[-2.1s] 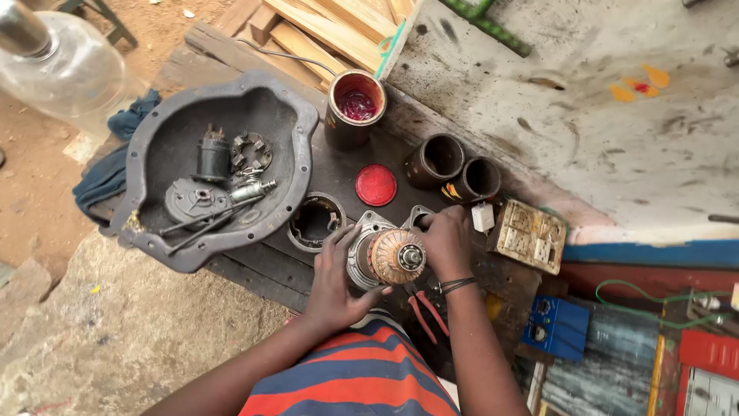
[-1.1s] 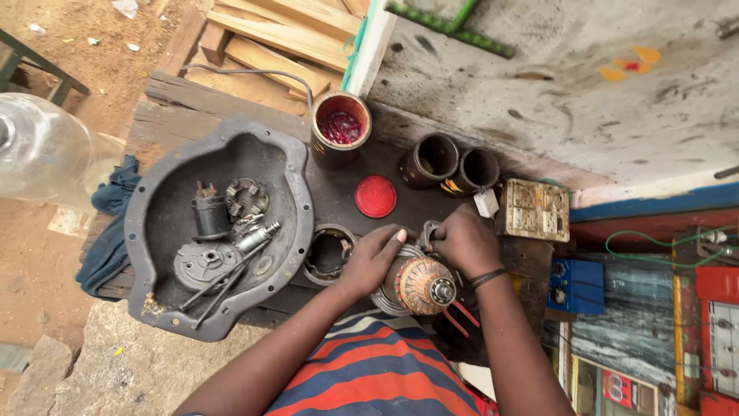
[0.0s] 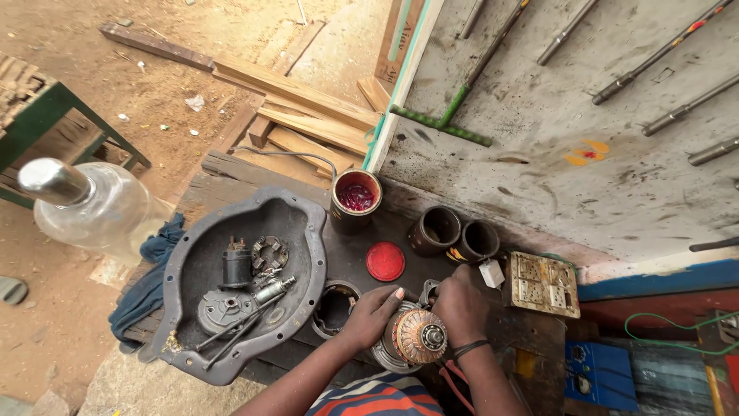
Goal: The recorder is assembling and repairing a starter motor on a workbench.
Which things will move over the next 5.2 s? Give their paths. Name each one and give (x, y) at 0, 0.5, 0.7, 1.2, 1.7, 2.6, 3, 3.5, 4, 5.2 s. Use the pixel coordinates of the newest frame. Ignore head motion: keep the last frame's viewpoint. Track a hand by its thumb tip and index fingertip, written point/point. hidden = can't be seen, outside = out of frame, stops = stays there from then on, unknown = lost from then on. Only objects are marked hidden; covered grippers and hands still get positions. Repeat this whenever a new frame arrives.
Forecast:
starter motor armature in metal housing: (413, 333) (412, 332) (410, 330) (402, 330) (417, 309) (417, 309) (417, 309) (417, 309) (420, 301) (438, 320)
left hand: (401, 292)/(409, 299) (401, 292)/(409, 297) (400, 292)/(408, 296) (369, 323)/(378, 302) (394, 263)/(387, 264) outside (418, 397)/(413, 388) (390, 340)/(385, 334) (398, 336)/(394, 330) (410, 346)/(404, 343)
right hand: (436, 298)/(442, 299) (441, 298)/(442, 295) (444, 293)/(445, 292) (443, 288)/(444, 277) (457, 362)/(465, 381) outside outside/(458, 404) (475, 397)/(472, 388) (475, 397)/(470, 389) (445, 389)/(452, 367)

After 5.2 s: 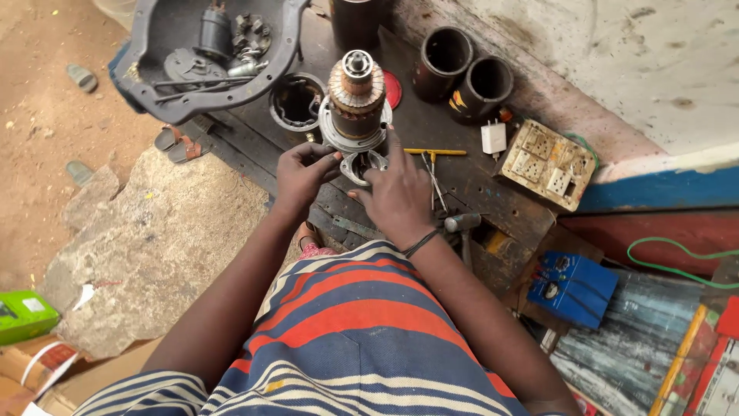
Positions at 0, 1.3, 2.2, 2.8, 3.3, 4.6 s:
right hand: (352, 199)/(369, 183) (351, 191)/(367, 176) (346, 190)/(367, 182) (350, 187)/(367, 180) (346, 184)/(363, 174) (405, 174)/(412, 160)

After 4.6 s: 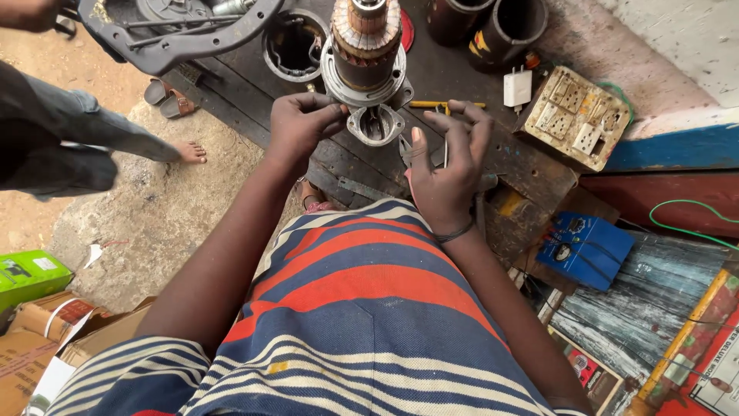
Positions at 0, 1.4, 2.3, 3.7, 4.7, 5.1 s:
starter motor armature in metal housing: (365, 64) (363, 70) (366, 49) (372, 54) (377, 46) (372, 44)
right hand: (418, 133)/(427, 117) (367, 153)/(392, 103) (368, 140)/(376, 118) (348, 149)/(382, 125) (350, 161)/(384, 134) (350, 162)/(383, 132)

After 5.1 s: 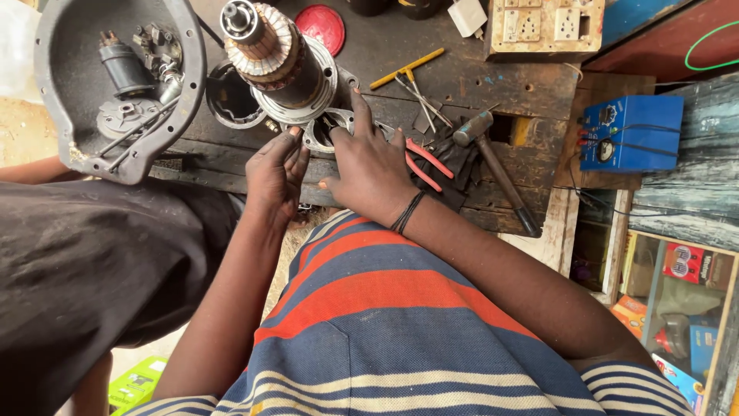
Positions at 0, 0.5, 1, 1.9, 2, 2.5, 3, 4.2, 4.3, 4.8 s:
starter motor armature in metal housing: (288, 69) (287, 75) (288, 74) (287, 82) (288, 83) (288, 80) (285, 82) (290, 88) stops
left hand: (289, 134)/(293, 131) (295, 131)/(296, 127) (288, 129)/(296, 130) (295, 136)/(299, 135) (298, 137)/(299, 136) (292, 130)/(314, 126) (292, 138)/(301, 128) (298, 139)/(298, 130) stops
right hand: (327, 186)/(341, 142) (329, 185)/(337, 140) (326, 185)/(335, 136) (328, 185)/(337, 142) (328, 186)/(337, 141) (325, 185)/(333, 141) (328, 190)/(329, 142) (341, 194)/(336, 148) stops

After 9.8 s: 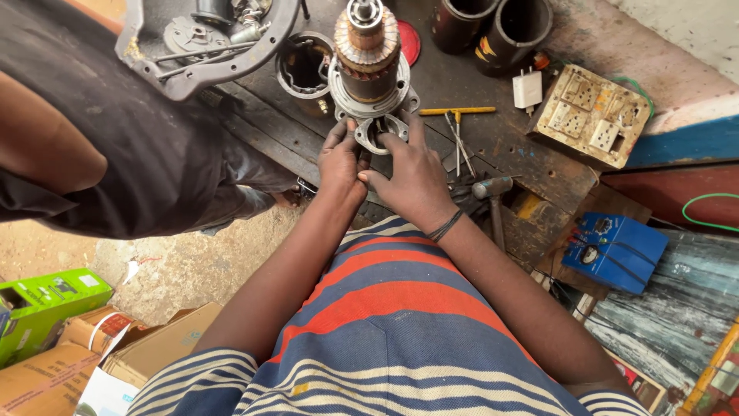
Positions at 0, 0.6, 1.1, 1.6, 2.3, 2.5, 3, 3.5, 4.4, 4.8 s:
starter motor armature in metal housing: (369, 73) (370, 87) (363, 97) (370, 101) (367, 105) (363, 105) (364, 107) (363, 111) (363, 104) (361, 103)
left hand: (349, 122)/(353, 116) (354, 129)/(354, 123) (352, 141)/(354, 135) (357, 143)/(362, 142) (352, 148)/(352, 146) (343, 150)/(344, 143) (349, 148)/(356, 150) (350, 149)/(354, 150) (348, 145)/(351, 146) (345, 146)/(342, 141)
right hand: (363, 179)/(382, 139) (361, 179)/(378, 145) (360, 178)/(373, 158) (361, 179)/(376, 162) (358, 183)/(373, 168) stops

